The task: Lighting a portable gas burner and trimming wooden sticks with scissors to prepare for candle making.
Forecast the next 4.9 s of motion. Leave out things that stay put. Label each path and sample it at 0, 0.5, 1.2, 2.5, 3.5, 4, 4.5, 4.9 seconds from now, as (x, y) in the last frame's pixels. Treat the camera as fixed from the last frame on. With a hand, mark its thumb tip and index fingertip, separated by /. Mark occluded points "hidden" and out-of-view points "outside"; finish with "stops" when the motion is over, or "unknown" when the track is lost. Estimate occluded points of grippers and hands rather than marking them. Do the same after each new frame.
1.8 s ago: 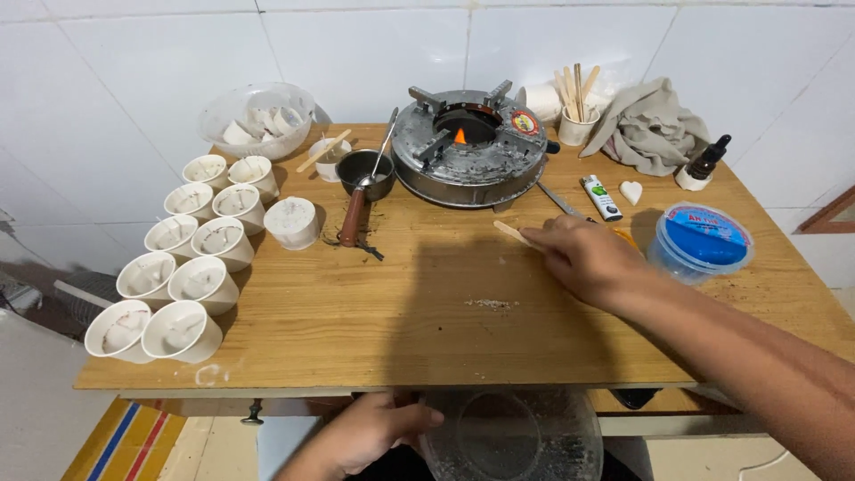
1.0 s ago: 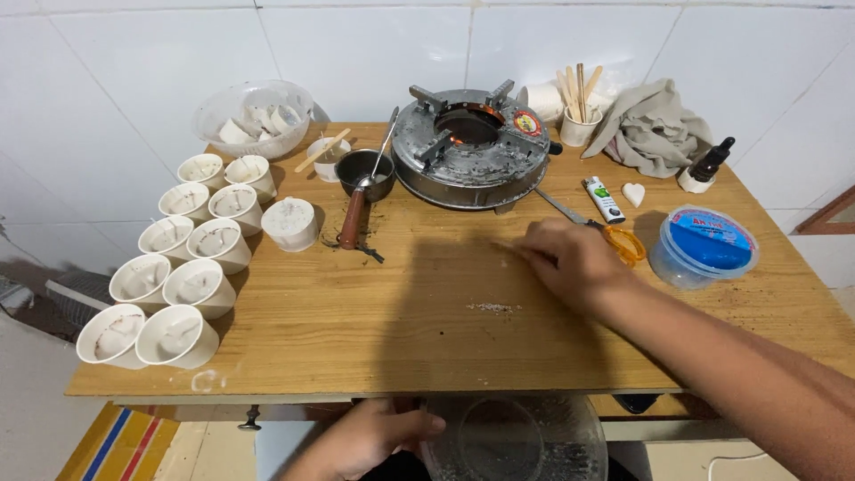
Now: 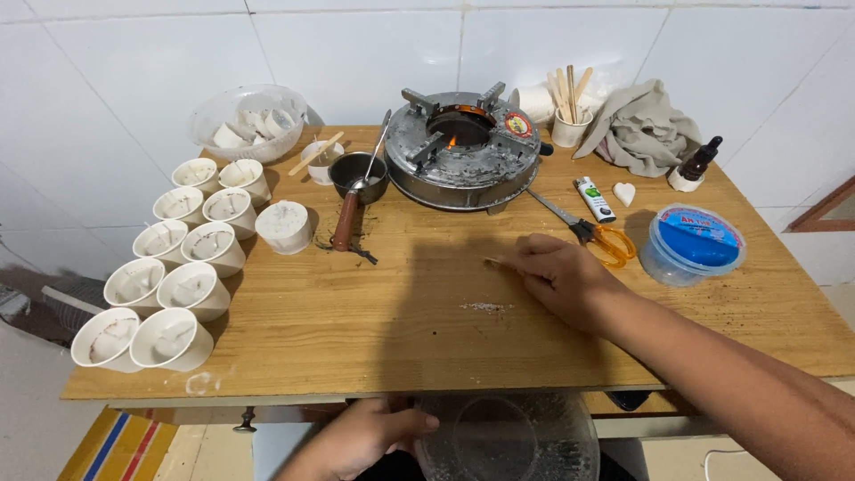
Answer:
wooden craft stick: (513, 266) (516, 258) (484, 277) (537, 289) (451, 217) (439, 284) (490, 317) (474, 400)
left hand: (434, 421)/(448, 400) (431, 423)/(429, 423) (433, 422)/(443, 405) (430, 423)/(443, 402) (434, 424)/(451, 391) (432, 420)/(452, 394) (429, 423)/(440, 407) (429, 423)/(437, 401)
right hand: (525, 273)/(492, 257) (519, 263)/(503, 248) (489, 275)/(480, 268) (545, 294)/(523, 286) (476, 228)/(474, 243) (452, 281)/(438, 282) (484, 317)/(492, 322) (495, 405)/(482, 399)

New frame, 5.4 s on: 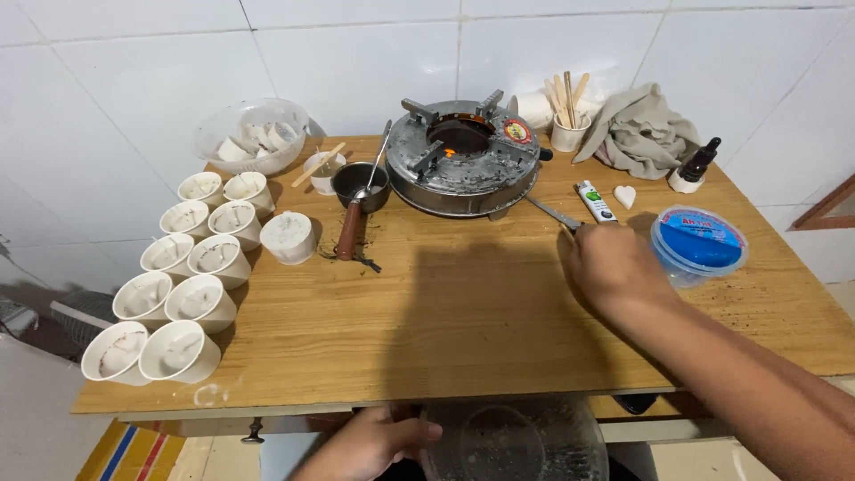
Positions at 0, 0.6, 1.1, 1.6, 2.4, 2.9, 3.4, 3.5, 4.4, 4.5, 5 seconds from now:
wooden craft stick: hidden hidden (507, 263) (503, 313) (494, 415) (480, 237) (489, 390) (492, 435) (551, 387) (561, 383) (523, 296)
clear plastic bowl: (512, 450) (513, 452) (516, 449) (511, 449) (509, 454) (512, 449) (512, 453) (511, 453) outside outside (503, 336)
left hand: (436, 430)/(435, 426) (437, 433)/(424, 437) (438, 432)/(422, 443) (436, 431)/(438, 424) (433, 433)/(426, 427) (438, 431)/(448, 403) (436, 432)/(447, 408) (435, 433)/(449, 402) outside/(508, 421) outside/(523, 423) (434, 350)/(439, 301)
right hand: (562, 234)/(583, 274) (520, 404)/(513, 406) (516, 267)/(509, 271) (576, 277)/(561, 269) (511, 428)/(502, 423) (492, 243)/(508, 258) (494, 394)/(499, 399) (507, 440)/(501, 436) (569, 387)/(558, 398) (582, 386)/(564, 398) (560, 310)/(519, 299)

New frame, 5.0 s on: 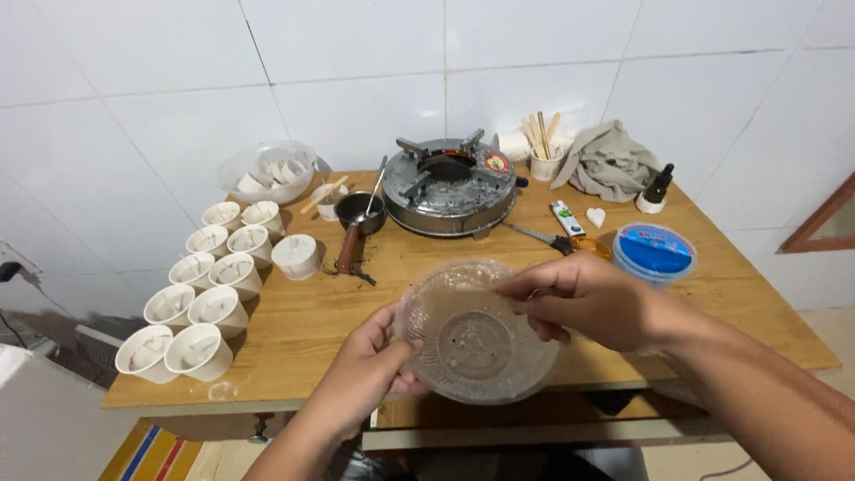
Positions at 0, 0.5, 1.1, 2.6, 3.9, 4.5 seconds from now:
wooden craft stick: (492, 295) (455, 292) (438, 264) (446, 224) (469, 257) (470, 269)
orange-handled scissors: (561, 243) (561, 243) (561, 243) (628, 242) (546, 355) (541, 366)
left hand: (416, 344)/(422, 305) (430, 304)/(441, 306) (402, 289)/(410, 271) (434, 266)/(405, 272) (445, 296)/(397, 309) (447, 304)/(395, 313)
right hand: (522, 305)/(489, 298) (486, 295)/(469, 273) (493, 289)/(498, 271) (632, 265)/(635, 278) (548, 384)/(582, 402) (540, 395)/(590, 410)

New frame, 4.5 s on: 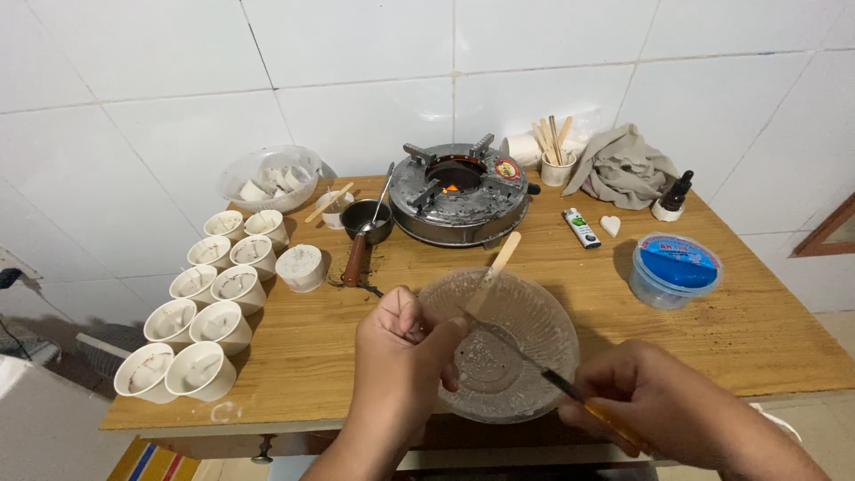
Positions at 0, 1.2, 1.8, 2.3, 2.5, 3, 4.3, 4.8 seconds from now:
wooden craft stick: (486, 283) (486, 303) (483, 308) (487, 303) (484, 306) (487, 309) (480, 304) (466, 323)
orange-handled scissors: (558, 382) (557, 370) (565, 357) (554, 378) (558, 367) (579, 339) (559, 367) (564, 365)
left hand: (461, 320)/(407, 330) (461, 330)/(405, 335) (455, 340)/(401, 342) (457, 341)/(402, 343) (461, 341)/(405, 349) (459, 346)/(407, 350) (468, 335)/(468, 332) (453, 355)/(449, 364)
right hand: (558, 412)/(611, 430) (555, 399)/(589, 418) (560, 382)/(606, 413) (549, 403)/(592, 429) (555, 393)/(579, 413) (580, 363)/(573, 379) (555, 390)/(577, 416) (559, 392)/(586, 412)

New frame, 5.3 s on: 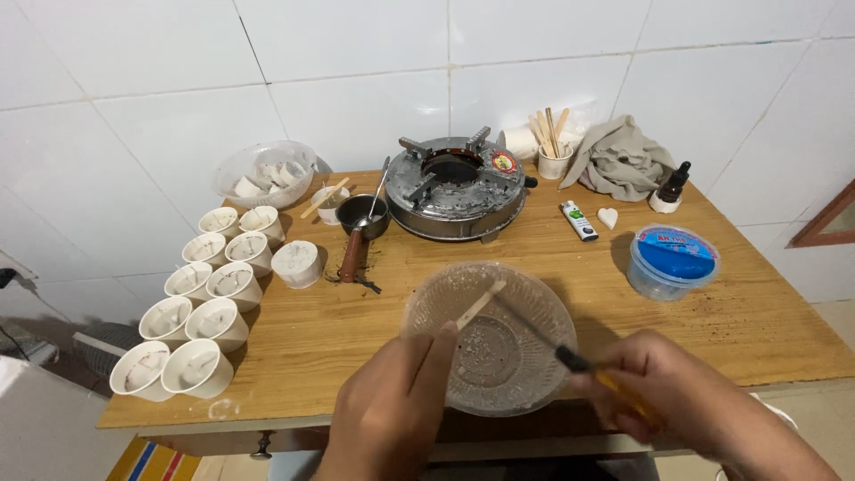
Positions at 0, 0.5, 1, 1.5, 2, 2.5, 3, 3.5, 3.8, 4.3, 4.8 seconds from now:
orange-handled scissors: (572, 359) (566, 371) (572, 362) (571, 351) (569, 367) (580, 351) (574, 358) (578, 353) (577, 355) (562, 381) (563, 374)
left hand: (441, 357)/(448, 326) (435, 355)/(447, 330) (436, 358)/(445, 334) (438, 365)/(447, 337) (435, 354)/(445, 331) (439, 335)/(447, 320) (453, 350)/(462, 357) (445, 345)/(458, 347) (445, 351)/(454, 348) (439, 350)/(448, 353) (439, 354)/(450, 347)
right hand: (567, 378)/(608, 424) (566, 394)/(613, 425) (573, 380)/(581, 409) (572, 372)/(601, 407) (561, 389)/(599, 425) (575, 370)/(626, 408) (572, 383)/(617, 409) (574, 379)/(611, 407) (571, 377)/(612, 412) (555, 407)/(601, 428) (555, 403)/(608, 416)

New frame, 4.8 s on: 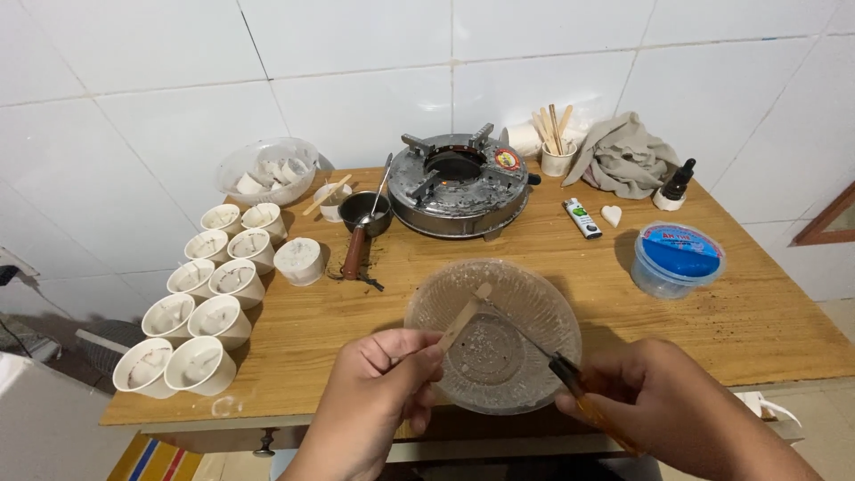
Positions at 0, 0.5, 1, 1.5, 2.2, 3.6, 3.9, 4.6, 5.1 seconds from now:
wooden craft stick: (453, 331) (450, 333) (448, 333) (408, 297) (423, 311) (437, 336) (441, 335) (436, 331) (432, 326)
orange-handled scissors: (565, 371) (557, 364) (580, 353) (567, 378) (568, 374) (572, 365) (573, 356) (571, 353) (567, 378)
left hand: (440, 352)/(451, 345) (441, 354)/(450, 349) (431, 361)/(447, 353) (425, 317)/(419, 317) (457, 307)/(444, 321) (432, 348)/(468, 321) (441, 347)/(472, 329) (434, 346)/(467, 324) (428, 342)/(456, 331)
right hand: (557, 400)/(610, 414) (552, 398)/(617, 405) (569, 382)/(603, 411) (562, 415)/(617, 421) (567, 410)/(608, 432) (564, 397)/(613, 415) (566, 391)/(623, 402) (564, 387)/(615, 405) (562, 413)/(618, 420)

